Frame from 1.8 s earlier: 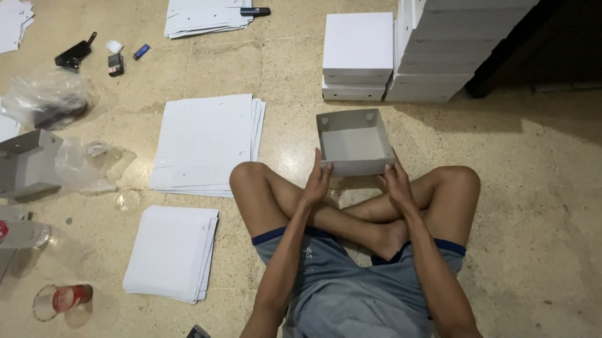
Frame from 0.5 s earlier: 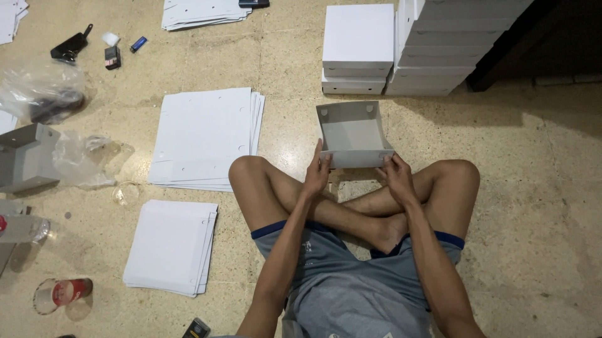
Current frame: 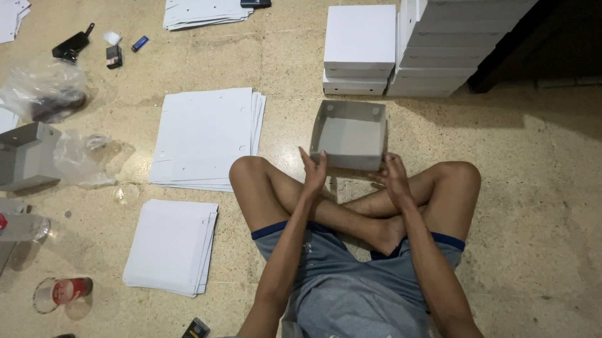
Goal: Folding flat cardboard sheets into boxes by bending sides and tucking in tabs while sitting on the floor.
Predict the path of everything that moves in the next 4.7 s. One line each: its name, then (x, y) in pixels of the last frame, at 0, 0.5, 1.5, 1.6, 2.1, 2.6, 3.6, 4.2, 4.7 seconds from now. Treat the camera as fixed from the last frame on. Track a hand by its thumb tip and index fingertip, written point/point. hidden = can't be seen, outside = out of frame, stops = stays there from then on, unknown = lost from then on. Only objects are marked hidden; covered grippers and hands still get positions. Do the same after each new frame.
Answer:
open grey cardboard box: (349, 137) (335, 140) (353, 133) (352, 133) (351, 135) (352, 133) (324, 136) (349, 135) (351, 132)
left hand: (324, 150)/(302, 145) (313, 164)/(292, 152) (326, 150)/(319, 137) (324, 151)/(316, 136) (324, 151)/(318, 137) (324, 150)/(318, 136) (313, 160)/(292, 150) (322, 143)/(312, 141) (328, 152)/(316, 138)
right hand: (388, 155)/(383, 154) (372, 167)/(371, 170) (379, 157)/(384, 143) (377, 160)/(382, 146) (382, 158)/(382, 150) (383, 158)/(383, 153) (361, 175)/(361, 171) (374, 160)/(383, 142) (381, 157)/(382, 148)

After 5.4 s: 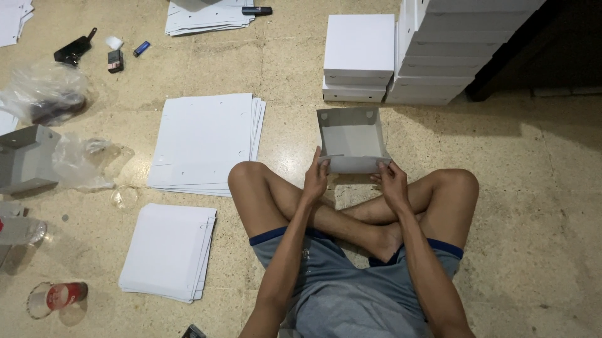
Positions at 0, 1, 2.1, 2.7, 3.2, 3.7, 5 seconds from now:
left hand: (326, 159)/(318, 146) (325, 155)/(313, 142) (332, 152)/(318, 142) (324, 160)/(320, 147) (332, 162)/(319, 146) (330, 157)/(310, 152) (290, 181)/(285, 177)
right hand: (379, 165)/(378, 157) (376, 166)/(383, 155) (377, 168)/(385, 150) (383, 165)/(387, 156) (380, 166)/(382, 160) (380, 161)/(385, 158) (382, 166)/(389, 160)

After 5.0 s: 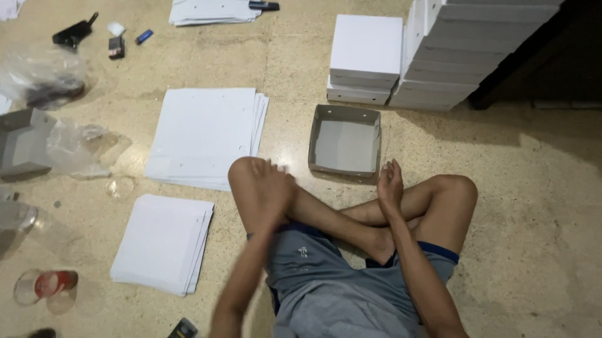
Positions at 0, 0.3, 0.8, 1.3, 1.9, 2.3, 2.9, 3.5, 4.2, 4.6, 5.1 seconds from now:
left hand: (295, 176)/(289, 172) (248, 165)/(243, 153) (191, 283)/(193, 270) (204, 303)/(197, 284) (200, 303)/(196, 283) stops
right hand: (386, 166)/(394, 161) (388, 169)/(395, 163) (363, 172)/(366, 158) (200, 212)/(185, 206) (180, 236)/(187, 215) (186, 234)/(191, 215) (187, 233)/(188, 211) (187, 225)/(189, 211) (194, 223)/(186, 210) (195, 222)/(189, 209) (193, 220)/(192, 210)

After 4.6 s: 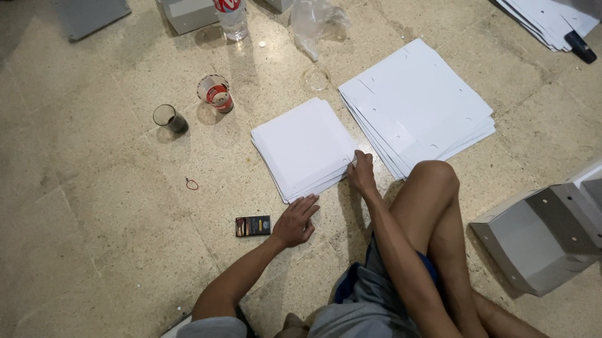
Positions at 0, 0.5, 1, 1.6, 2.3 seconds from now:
right hand: (352, 165)/(356, 151) (352, 162)/(358, 155) (353, 161)/(356, 160) (332, 160)/(351, 155) (349, 149)/(350, 153)

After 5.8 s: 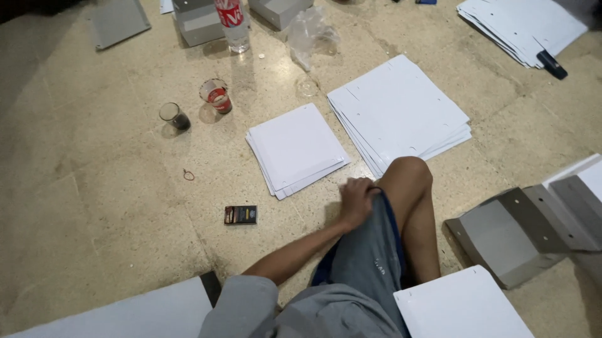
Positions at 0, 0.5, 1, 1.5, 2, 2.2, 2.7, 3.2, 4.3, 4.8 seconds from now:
open grey cardboard box: (506, 237) (506, 237) (479, 204) (452, 161) (460, 161) stops
white and grey cardboard lid sheet: hidden outside outside (538, 285) (519, 273) (514, 277) (512, 270) (506, 272) (508, 269) (511, 270)
left hand: (379, 192)/(373, 192) (473, 211)/(461, 188) (445, 168)/(440, 171) (428, 145)/(429, 126) (451, 144)/(460, 135) (490, 174)/(507, 171) (576, 275)/(579, 273) (576, 278)/(574, 281) (563, 293)/(568, 295) (564, 294)/(571, 297)

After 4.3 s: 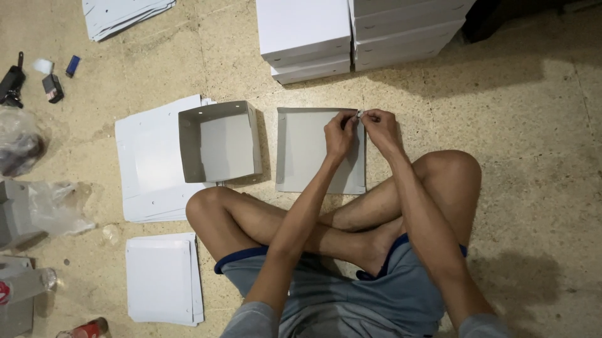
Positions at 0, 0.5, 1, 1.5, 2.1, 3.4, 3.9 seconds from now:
left hand: (354, 118)/(357, 114) (354, 119)/(357, 115) (355, 120)/(357, 115) (354, 127)/(357, 115) (358, 189)/(350, 171) (360, 187)/(352, 181) (358, 186)/(349, 180)
right hand: (365, 116)/(362, 117) (364, 116)/(360, 119) (364, 117)/(360, 118) (359, 116)/(357, 117) (363, 117)/(364, 119) (356, 172)/(360, 178) (352, 173)/(355, 181)

